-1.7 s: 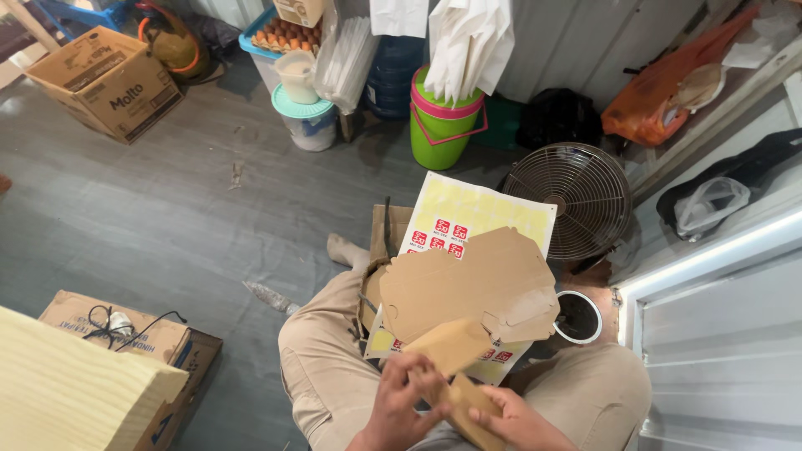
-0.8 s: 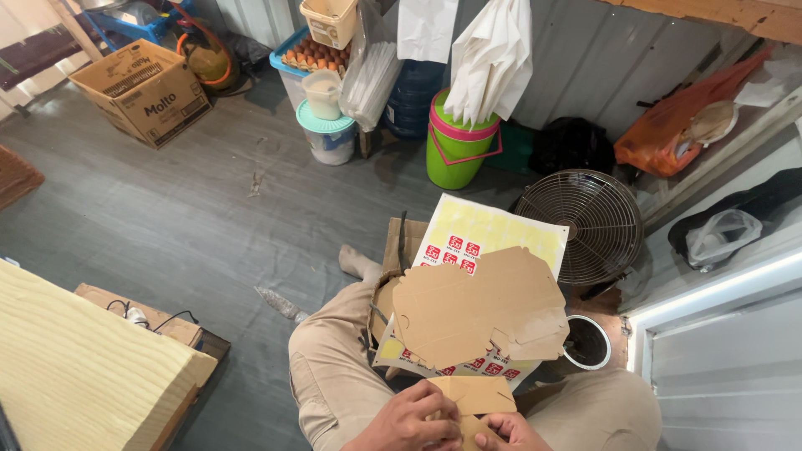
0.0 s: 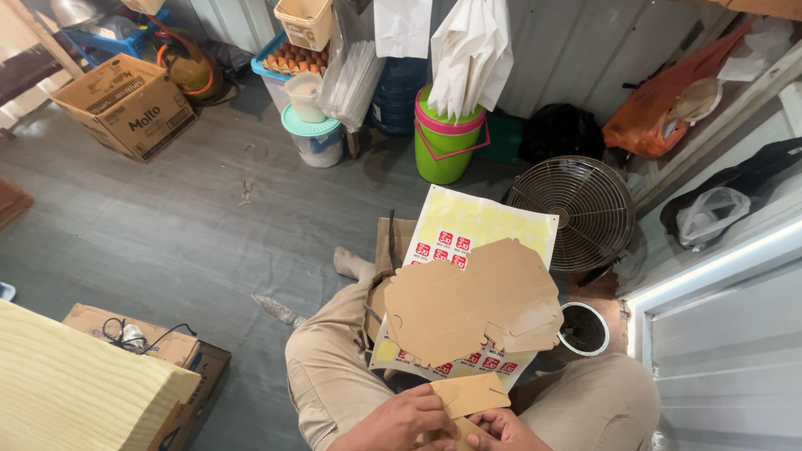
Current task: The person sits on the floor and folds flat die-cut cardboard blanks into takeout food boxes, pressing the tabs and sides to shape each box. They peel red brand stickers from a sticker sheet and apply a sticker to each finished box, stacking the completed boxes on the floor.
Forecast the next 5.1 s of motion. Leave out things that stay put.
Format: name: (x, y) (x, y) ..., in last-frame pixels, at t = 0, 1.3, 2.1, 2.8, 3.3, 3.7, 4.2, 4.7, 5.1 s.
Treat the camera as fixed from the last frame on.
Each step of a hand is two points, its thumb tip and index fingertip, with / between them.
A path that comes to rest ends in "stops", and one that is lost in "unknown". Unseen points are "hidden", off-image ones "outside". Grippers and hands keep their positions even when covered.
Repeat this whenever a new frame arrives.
brown cardboard clamshell box: (469, 408) (466, 420) (475, 402) (497, 391) (502, 398) (495, 397) (486, 430) stops
left hand: (445, 450)/(444, 436) outside/(451, 434) (460, 428)/(461, 397) outside/(463, 358) (474, 426)/(455, 349) (449, 403)/(439, 343) (465, 426)/(467, 393) (464, 438)/(456, 406) (476, 445)/(453, 404)
right hand: (449, 430)/(442, 418) (448, 446)/(439, 444) (462, 414)/(453, 396) (464, 403)/(492, 351) (501, 383)/(512, 373) (450, 444)/(437, 428) (447, 431)/(463, 426) (457, 439)/(470, 432) (464, 439)/(454, 428)

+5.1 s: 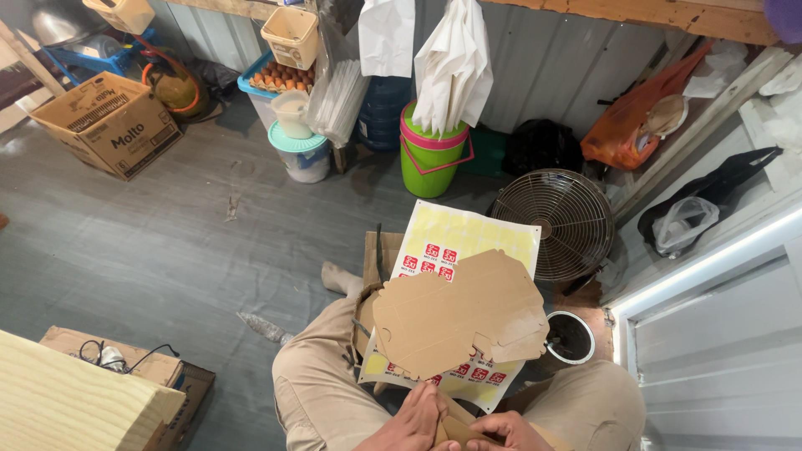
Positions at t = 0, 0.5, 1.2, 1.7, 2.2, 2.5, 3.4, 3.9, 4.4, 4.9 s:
brown cardboard clamshell box: (474, 428) (467, 426) (476, 429) (462, 424) (443, 424) (436, 424) (402, 385) (391, 380) (384, 380) (377, 381)
left hand: (468, 446)/(445, 406) (469, 444)/(450, 407) (465, 446)/(452, 418) (458, 438)/(438, 406) (439, 435)/(419, 402) (423, 438)/(409, 411) (384, 429)/(380, 421) (373, 399)/(362, 397) (369, 406)/(359, 403) (368, 405)/(358, 400)
right hand: (456, 441)/(447, 431) (455, 441)/(450, 435) (440, 448)/(470, 446) (425, 438)/(434, 435) (410, 432)/(400, 425) (399, 428)/(400, 422) (410, 385)/(415, 359) (385, 392)/(391, 368) (379, 390)/(390, 362) (373, 394)/(378, 369)

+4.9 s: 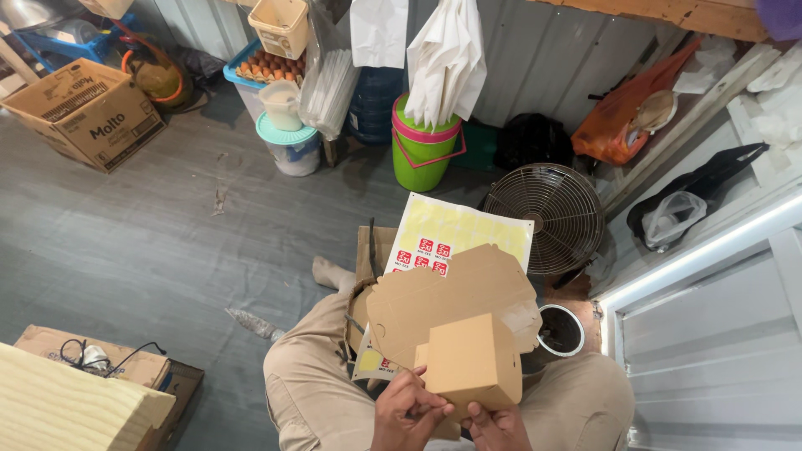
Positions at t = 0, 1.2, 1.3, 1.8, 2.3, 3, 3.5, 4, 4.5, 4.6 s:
brown cardboard clamshell box: (469, 370) (439, 367) (435, 382) (466, 360) (434, 347) (461, 351) (465, 339) (470, 332) stops
stack of flat cardboard blanks: (449, 301) (449, 301) (449, 301) (449, 301) (483, 311) (504, 346) (492, 339) stops
yellow sheet of red stickers: (449, 271) (449, 271) (449, 271) (449, 271) (449, 271) (449, 271) (477, 262) (479, 247) (487, 252) (489, 252)
red brand sticker: (402, 259) (402, 259) (402, 259) (402, 259) (402, 259) (402, 259) (402, 259) (425, 253) stops
left hand: (462, 404)/(448, 396) (403, 348)/(428, 312) (396, 333)/(439, 328) (443, 366)/(430, 328) (410, 351)/(400, 320) (442, 329)/(436, 303) (415, 251)/(408, 244) (430, 234)/(436, 234) (430, 236)/(426, 232) (428, 236)/(420, 228)
right hand: (464, 388)/(463, 353) (475, 410)/(467, 374) (464, 411)/(454, 373) (472, 364)/(461, 352) (514, 310)/(547, 287) (512, 320)/(536, 275) (460, 296)/(460, 271) (412, 259)/(406, 229) (413, 255)/(418, 242) (414, 254)/(419, 243)

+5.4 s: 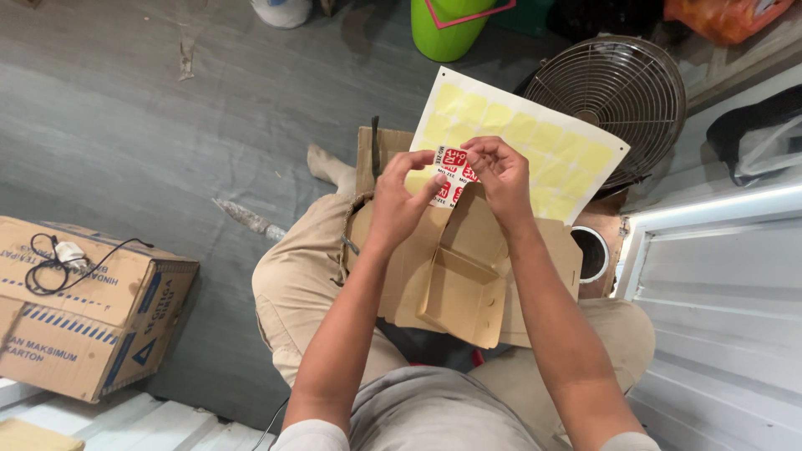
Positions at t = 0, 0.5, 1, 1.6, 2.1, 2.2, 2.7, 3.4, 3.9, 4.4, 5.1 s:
brown cardboard clamshell box: (469, 266) (469, 266) (556, 260) (529, 269) (505, 349) (502, 367) (498, 382) (484, 329) (547, 284) (392, 252) (421, 215)
yellow sheet of red stickers: (501, 175) (501, 175) (501, 175) (501, 175) (501, 175) (501, 175) (501, 175) (501, 175) (501, 175) (501, 175) (687, 318)
red brand sticker: (451, 158) (410, 198) (426, 279) (503, 311) (512, 368) (515, 382) (532, 386) (554, 356) hidden hidden hidden
left hand: (455, 162)/(443, 139) (410, 182)/(411, 182) (413, 273)/(415, 274) (497, 314)/(487, 301) (499, 355)/(499, 324) (506, 358)/(513, 343) (519, 370)/(553, 349) (537, 437)/(553, 347) (526, 389)/(477, 288) (312, 267)/(301, 232) (349, 231)/(338, 195)
right hand: (458, 135)/(455, 136) (480, 234)/(485, 216) (565, 270)/(564, 249) (515, 265)/(514, 242) (467, 343)/(468, 310) (467, 361)/(467, 323) (471, 352)/(469, 308) (522, 292)/(472, 281) (551, 275)/(573, 246) (558, 236)/(602, 228) (730, 340)/(753, 326)

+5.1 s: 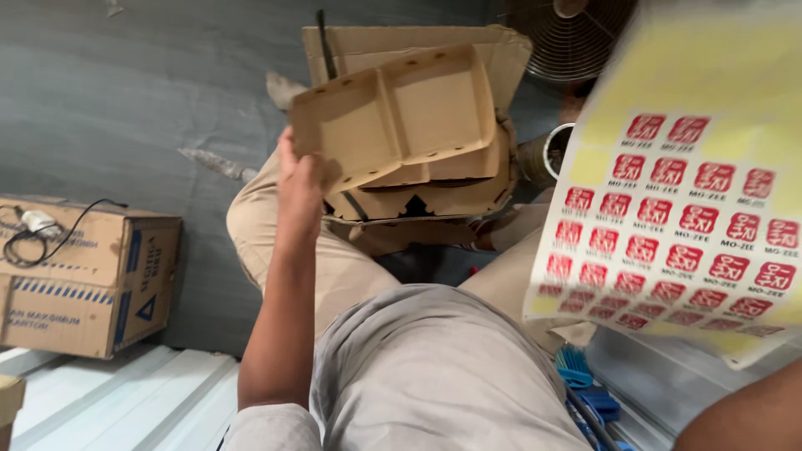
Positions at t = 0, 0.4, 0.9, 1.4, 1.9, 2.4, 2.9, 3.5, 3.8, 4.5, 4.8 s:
brown cardboard clamshell box: (391, 118) (429, 146) (425, 149) (423, 144) (423, 147) (429, 146) (427, 143) (420, 150) (417, 151) (424, 147) (428, 145)
yellow sheet of red stickers: (683, 188) (618, 231) (605, 221) (613, 231) (604, 224) (603, 220) (606, 218) (604, 217) stops
left hand: (315, 147)/(297, 108) (368, 150)/(347, 94) (371, 143)/(353, 79) (449, 180)/(454, 178) (448, 178)/(452, 173) (465, 173)/(464, 167) (459, 178)/(462, 173) (479, 203)/(457, 181) (496, 210)/(479, 142) (359, 134)/(346, 107) (369, 130)/(356, 107)
right hand: (731, 217)/(756, 200) (683, 195)/(708, 179) (591, 211)/(601, 184) (577, 224)/(595, 211) (561, 199)/(579, 177) (567, 184)/(578, 176) (567, 181)/(578, 175) (565, 182)/(577, 174) (564, 180)/(576, 174) stops

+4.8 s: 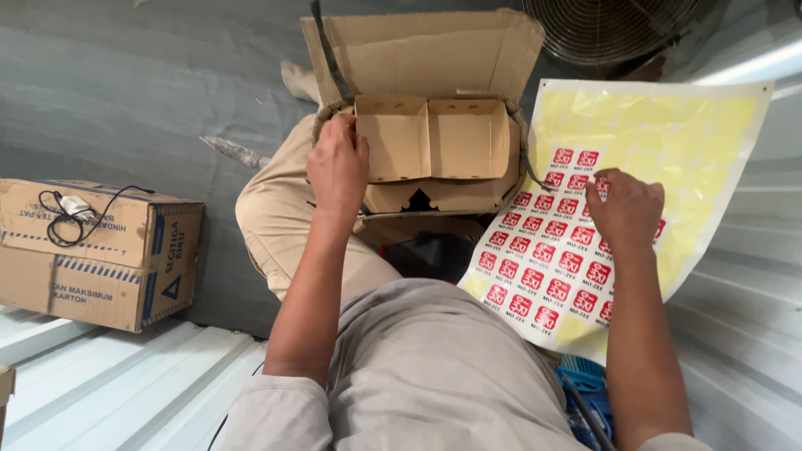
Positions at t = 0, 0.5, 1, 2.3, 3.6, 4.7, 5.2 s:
stack of flat cardboard blanks: (419, 229) (419, 229) (419, 229) (429, 220) (408, 225) (302, 90) (422, 129)
yellow sheet of red stickers: (610, 215) (616, 215) (616, 213) (659, 224) (687, 182) (442, 259) (439, 276)
left hand: (369, 124)/(355, 100) (364, 118)/(347, 106) (374, 140)/(361, 157) (435, 224)/(433, 208) (324, 244)/(322, 226) (193, 149)/(127, 110) (365, 165)/(360, 130)
right hand: (578, 168)/(592, 167) (579, 166)/(593, 166) (588, 174)/(599, 176) (784, 218)/outside outside (503, 338)/(464, 318) outside

